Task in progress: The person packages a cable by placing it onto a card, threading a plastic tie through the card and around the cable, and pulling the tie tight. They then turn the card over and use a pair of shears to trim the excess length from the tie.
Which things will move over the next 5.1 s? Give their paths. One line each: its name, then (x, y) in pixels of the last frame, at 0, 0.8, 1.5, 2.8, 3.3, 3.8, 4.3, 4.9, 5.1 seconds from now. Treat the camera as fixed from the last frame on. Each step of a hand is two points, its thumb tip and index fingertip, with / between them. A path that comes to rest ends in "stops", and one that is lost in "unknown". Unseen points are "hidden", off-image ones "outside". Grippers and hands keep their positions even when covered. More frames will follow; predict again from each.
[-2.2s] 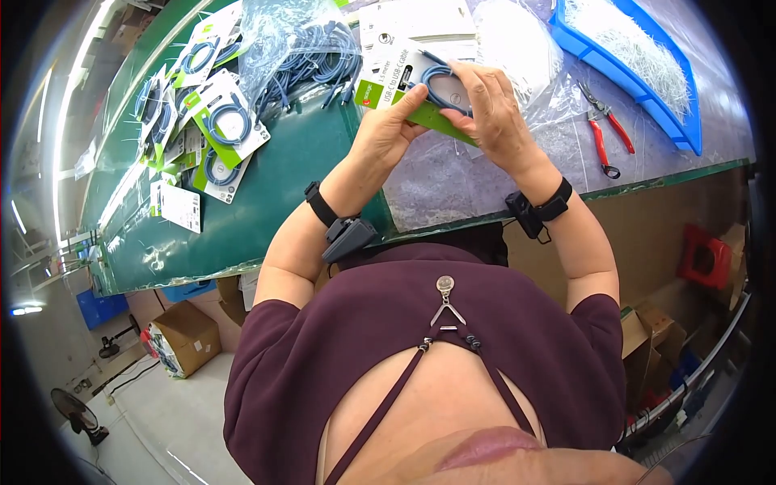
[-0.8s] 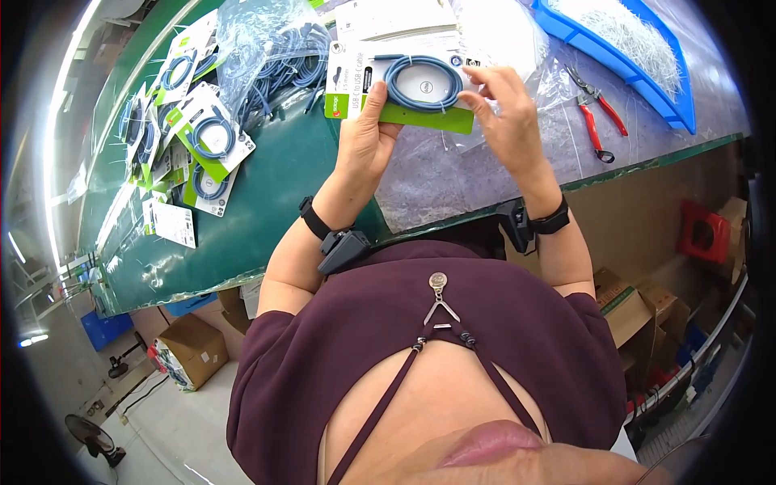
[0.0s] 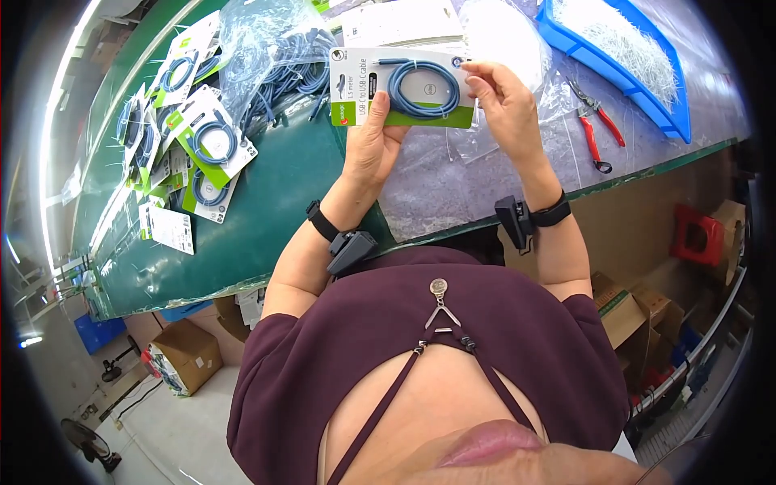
green and white card with coiled blue cable: (403, 87) (403, 109) (414, 127) (411, 131) (407, 132) (403, 133) (405, 136) stops
left hand: (383, 92)/(383, 72) (319, 107)/(321, 80) (389, 118)/(386, 104) (401, 168)/(399, 162) (411, 164)/(406, 160) (410, 160)/(418, 137) (395, 157)/(399, 137) (378, 141)/(380, 113) (381, 143)/(381, 118)
right hand: (469, 82)/(466, 71) (443, 92)/(437, 76) (442, 102)/(437, 89) (437, 155)/(429, 142) (431, 157)/(424, 145) (439, 155)/(430, 135) (452, 108)/(450, 100) (434, 104)/(430, 101) (432, 107)/(426, 102)

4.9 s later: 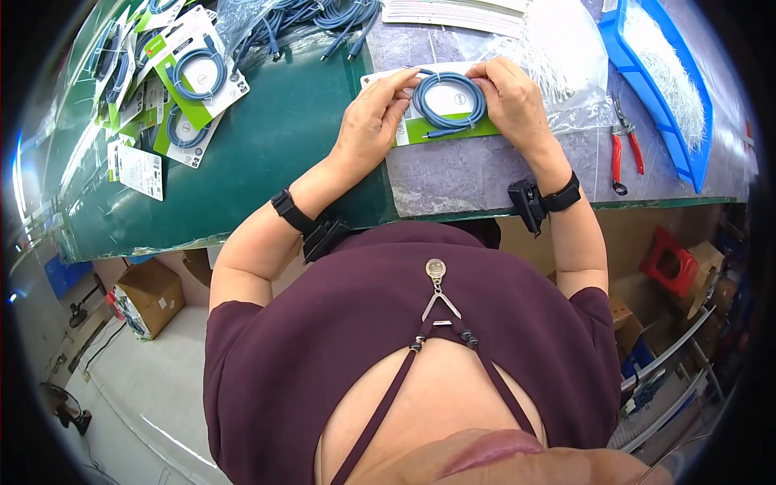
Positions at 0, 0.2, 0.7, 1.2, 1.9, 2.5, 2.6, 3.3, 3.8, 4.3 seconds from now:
green and white card with coiled blue cable: (433, 104) (432, 105) (435, 107) (454, 88) (480, 126) (468, 88) (465, 87) (389, 30) (391, 25) (436, 2)
left hand: (404, 101)/(417, 71) (407, 104)/(417, 76) (422, 134)/(424, 96) (444, 125)/(447, 97) (464, 142)/(471, 110) (452, 111)/(459, 85) (450, 110)/(452, 83) (368, 60)/(368, 40) (372, 59)/(375, 37) (383, 32)/(410, 26)
right hand: (479, 77)/(476, 72) (477, 80)/(472, 72) (452, 137)/(442, 114) (475, 130)/(477, 114) (476, 128)/(469, 121) (492, 129)/(485, 113) (494, 129)/(485, 113) (582, 98)/(594, 85) (480, 96)/(496, 100) (503, 109)/(508, 106)

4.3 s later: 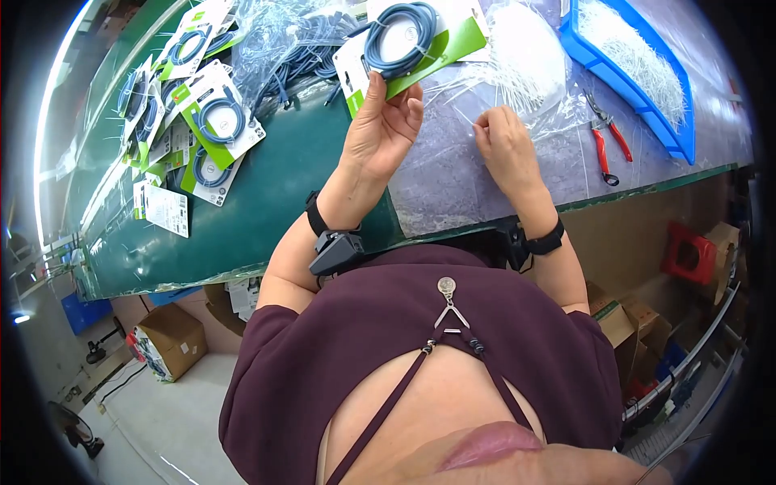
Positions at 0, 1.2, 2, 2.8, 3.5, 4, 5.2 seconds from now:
green and white card with coiled blue cable: (404, 44) (402, 34) (392, 68) (398, 30) (468, 97) (471, 110) (466, 98)
white plastic zip tie: (464, 118) (435, 86) hidden (438, 79) (499, 45) (487, 42) (480, 35)
left hand: (367, 74)/(388, 66) (376, 71)/(405, 66) (383, 56)/(417, 51) (402, 74)/(399, 51) (435, 107)/(438, 69) (439, 117)/(438, 76) (434, 115)/(436, 78)
right hand: (481, 126)/(485, 122) (457, 99)/(462, 94) (452, 50)/(439, 38) (448, 106)/(452, 84) (491, 98)/(479, 68) (434, 101)/(407, 96) (537, 100)/(524, 90)

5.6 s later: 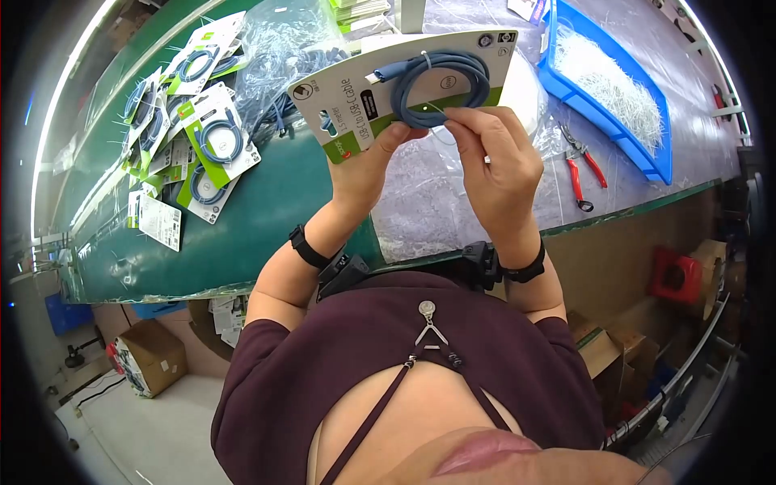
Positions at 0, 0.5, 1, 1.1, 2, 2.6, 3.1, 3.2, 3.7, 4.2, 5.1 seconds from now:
green and white card with coiled blue cable: (410, 87) (409, 98) (412, 105) (412, 103) (424, 112) (455, 166) (399, 115) (393, 108) (385, 106) (396, 115) (454, 176)
white plastic zip tie: (436, 112) (437, 113) (439, 115) (437, 117) (447, 100) (454, 89) (425, 124) (422, 123) (413, 120) (420, 131) (437, 101)
left hand: (403, 120)/(393, 89) (403, 128)/(390, 107) (405, 136)/(391, 115) (404, 135)/(389, 115) (411, 144)/(399, 118) (426, 175)/(429, 139) (405, 147)/(400, 112) (406, 141)/(394, 102) (394, 145)/(368, 107) (391, 142)/(382, 128) (416, 174)/(418, 150)
right hand: (455, 123)/(461, 114) (451, 130)/(450, 120) (450, 132)/(450, 124) (450, 132)/(450, 124) (455, 141)/(454, 129) (454, 162)/(462, 135) (446, 141)/(443, 129) (442, 138)/(442, 126) (433, 139)/(431, 127) (441, 141)/(436, 130) (452, 160)/(452, 138)

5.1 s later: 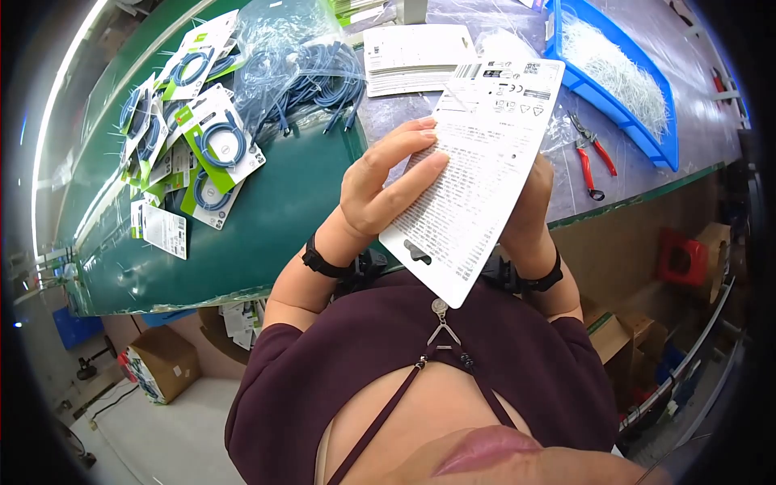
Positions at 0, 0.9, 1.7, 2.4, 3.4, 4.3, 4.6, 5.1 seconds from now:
green and white card with coiled blue cable: (475, 176) (416, 96) (411, 95) (411, 107) (458, 169) (446, 110) (446, 106) (437, 103)
white plastic zip tie: (455, 97) (440, 123) (424, 151) (431, 128) (448, 92) (444, 143) (451, 137) (447, 130)
left hand: (435, 173)/(439, 150) (400, 134)/(402, 109) (391, 131)/(395, 106) (405, 138)/(395, 109) (426, 175)/(425, 147) (410, 138)/(423, 119) (418, 135)/(427, 120) (423, 131)/(417, 107)
right hand: (472, 158)/(472, 136) (459, 138)/(457, 126) (434, 171)/(437, 163) (455, 141)/(449, 132) (457, 147)/(459, 137) (458, 138)/(469, 102) (447, 140)/(460, 102) (497, 101)/(516, 77)

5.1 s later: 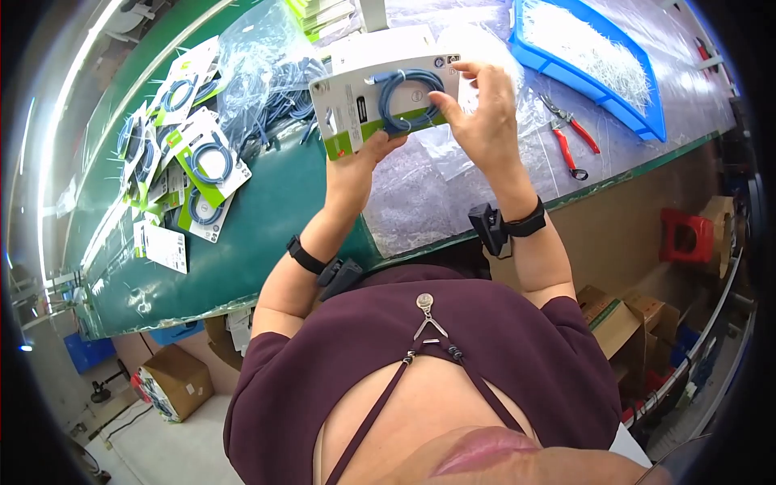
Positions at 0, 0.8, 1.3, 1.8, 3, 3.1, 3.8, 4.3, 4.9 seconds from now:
green and white card with coiled blue cable: (390, 101) (390, 107) (379, 96) (377, 91) (378, 137) (383, 135) (392, 144) (363, 124) (371, 126)
white plastic zip tie: (404, 125) (404, 134) (380, 121) (371, 116) (374, 154) (377, 154) (381, 164) (362, 159) (369, 156)
left hand: (381, 129)/(376, 107) (372, 126)/(383, 113) (347, 103)/(359, 94) (394, 116)/(393, 106) (344, 133)/(400, 127) (346, 135)/(395, 129) (399, 154)/(415, 145) (380, 148)/(388, 129) (391, 148)/(393, 129)
right hand: (448, 90)/(462, 63) (425, 98)/(433, 73) (410, 99)/(424, 94) (408, 100)/(424, 98) (402, 174)/(407, 163) (406, 174)/(411, 165) (406, 138)/(395, 130) (408, 135)/(421, 107) (403, 146)/(403, 131)

